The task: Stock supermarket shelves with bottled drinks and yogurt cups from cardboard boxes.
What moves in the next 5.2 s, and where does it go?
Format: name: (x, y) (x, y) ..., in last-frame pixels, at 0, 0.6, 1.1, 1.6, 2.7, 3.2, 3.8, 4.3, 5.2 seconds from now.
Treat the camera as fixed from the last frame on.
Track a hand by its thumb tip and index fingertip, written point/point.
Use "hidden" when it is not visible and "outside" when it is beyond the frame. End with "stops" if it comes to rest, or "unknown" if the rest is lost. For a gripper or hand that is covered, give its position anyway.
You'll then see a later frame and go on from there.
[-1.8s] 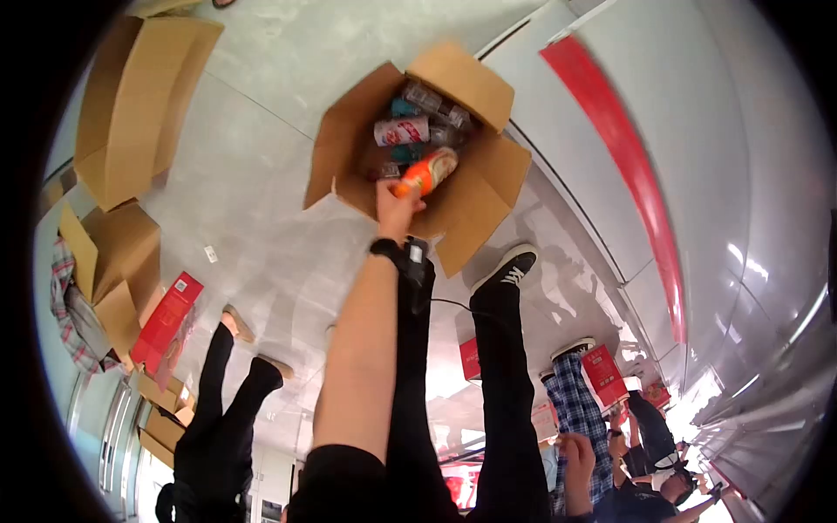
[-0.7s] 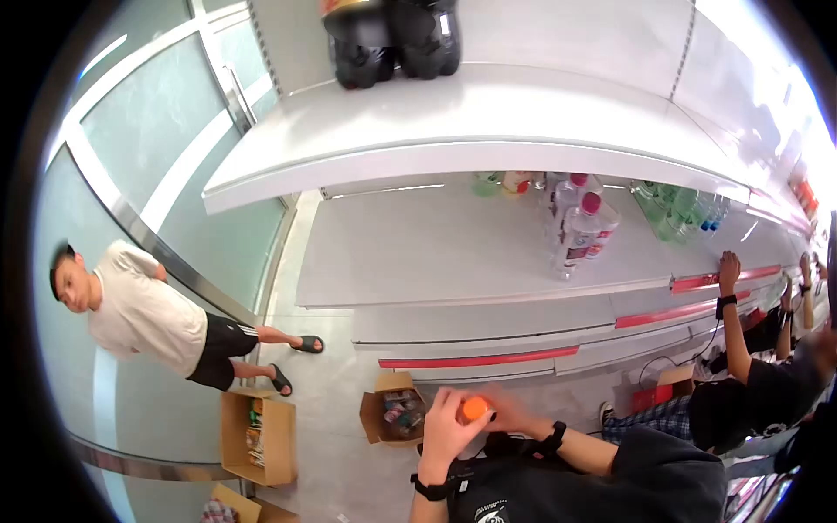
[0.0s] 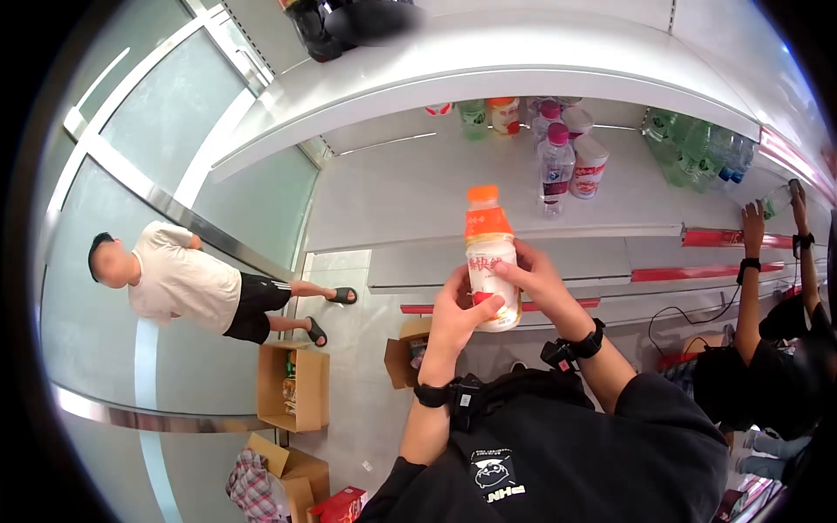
white drink bottle with orange cap: (490, 259) (499, 221) (476, 174) (499, 151) (505, 139) stops
clear water bottle with pink cap: (555, 170) (555, 170) (555, 170) (555, 170) (555, 170) (551, 165) (551, 156) (547, 146) (547, 146)
left hand: (498, 294)/(481, 261) (514, 264)/(489, 225) (499, 196)/(482, 170) (513, 178)/(496, 151) (500, 165)/(489, 152) (495, 197)/(489, 208) stops
right hand: (493, 262)/(488, 243) (500, 258)/(509, 206) (617, 193)/(628, 181) (623, 188)/(625, 195) (605, 180)/(607, 177) (545, 208)/(565, 192) (545, 198)/(562, 184) (544, 186)/(560, 180) (551, 193)/(566, 180)

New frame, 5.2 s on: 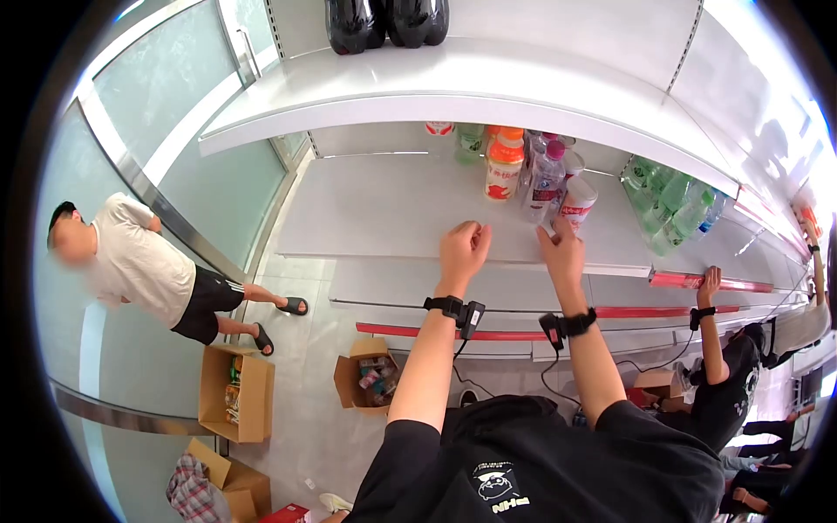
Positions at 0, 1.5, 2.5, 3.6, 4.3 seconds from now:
white and red yogurt cup: (575, 204) (566, 189) stops
right hand: (540, 227)/(556, 217) (562, 205)/(577, 193) (590, 144)/(576, 147) (593, 148)/(570, 153) (554, 201)/(574, 184)

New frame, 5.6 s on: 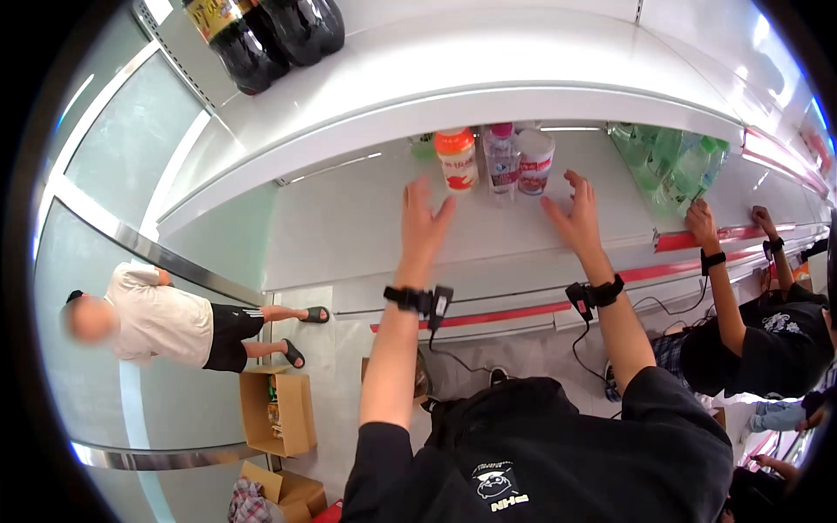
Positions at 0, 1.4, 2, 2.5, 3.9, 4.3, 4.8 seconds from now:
left hand: (450, 196)/(428, 178) (476, 158)/(453, 133) (477, 157)/(454, 132) (419, 161)/(397, 157) (333, 210)/(355, 201) (366, 346)/(364, 337) (379, 376)/(373, 356)
right hand: (546, 195)/(570, 169) (542, 200)/(557, 175) (542, 200)/(556, 175) (544, 200)/(558, 176) (546, 200)/(558, 183) (532, 237)/(539, 245) (374, 377)/(362, 370)

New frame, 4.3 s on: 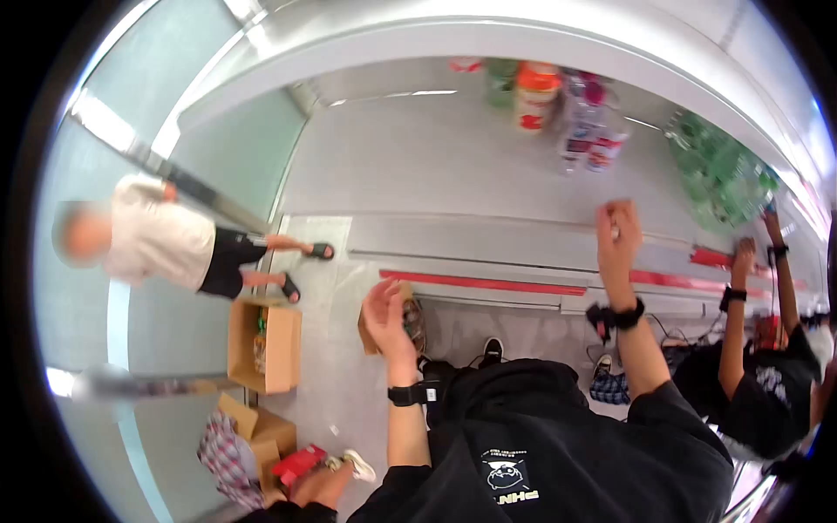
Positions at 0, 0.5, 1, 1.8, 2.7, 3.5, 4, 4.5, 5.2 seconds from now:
clear water bottle with pink cap: hidden hidden hidden (414, 333) (368, 327) (498, 305) (521, 278) (576, 252) (588, 153)
left hand: (394, 291)/(392, 281) (397, 327)/(392, 303) (388, 345)/(394, 343) (415, 336)/(412, 333) (360, 322)/(367, 311) (480, 345)/(477, 309) (526, 328)/(525, 296) (492, 320)/(490, 292) (385, 424)/(396, 427)
right hand: (596, 213)/(600, 222) (398, 327)/(382, 316) (517, 349)/(523, 348) (561, 430)/(564, 435) (421, 358)/(426, 338) (527, 276)/(530, 261) (536, 294)/(533, 271) (558, 286)/(568, 261) (571, 188)/(596, 159)

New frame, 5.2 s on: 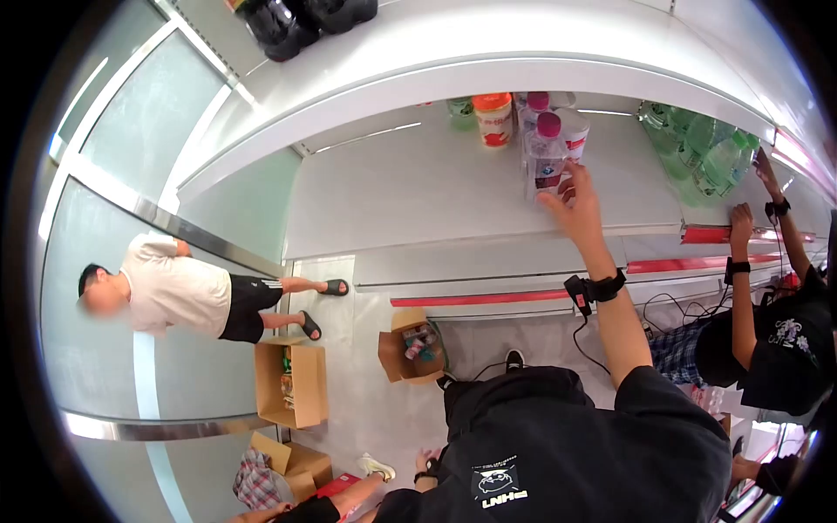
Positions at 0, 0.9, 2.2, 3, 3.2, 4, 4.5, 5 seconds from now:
left hand: (412, 446)/(423, 448) (455, 330)/(443, 304) (384, 206)/(389, 230) (390, 191)/(391, 204) (413, 144)/(408, 145) (410, 121)/(404, 115) (381, 131)/(374, 126) (378, 136)/(374, 131)
right hand: (536, 197)/(556, 163) (444, 328)/(427, 317) (574, 181)/(582, 199) (575, 183)/(585, 200) (576, 188)/(585, 205) (435, 143)/(452, 113) (432, 122)/(440, 113) (416, 125)/(423, 117)

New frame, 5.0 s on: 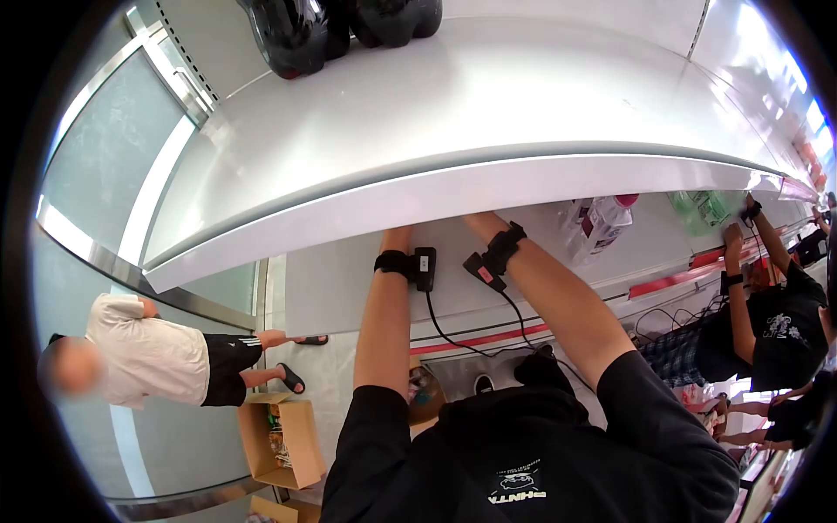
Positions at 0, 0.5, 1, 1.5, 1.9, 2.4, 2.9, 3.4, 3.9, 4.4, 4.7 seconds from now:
white drink bottle with orange cap: (566, 186) (566, 186) (566, 186) (566, 186) (560, 197) (551, 193) (544, 193) (539, 191) (532, 189) stops
left hand: (410, 180)/(402, 174) (409, 183)/(402, 178) (448, 180)/(447, 177) (493, 145)/(487, 141) (497, 146)/(490, 142) (504, 148)/(496, 142) (507, 160)/(497, 153) (487, 170)/(474, 167) (358, 201)/(375, 219) (364, 202)/(379, 224) (367, 201)/(381, 222)
right hand: (455, 168)/(462, 159) (463, 188)/(469, 180) (494, 218)/(502, 229) (503, 218)/(505, 219) (521, 207)/(540, 184) (516, 213)/(552, 181) (515, 213)/(552, 180) (519, 211)/(547, 181) (477, 176)/(484, 158) (467, 173)/(480, 149) (515, 203)/(545, 167)

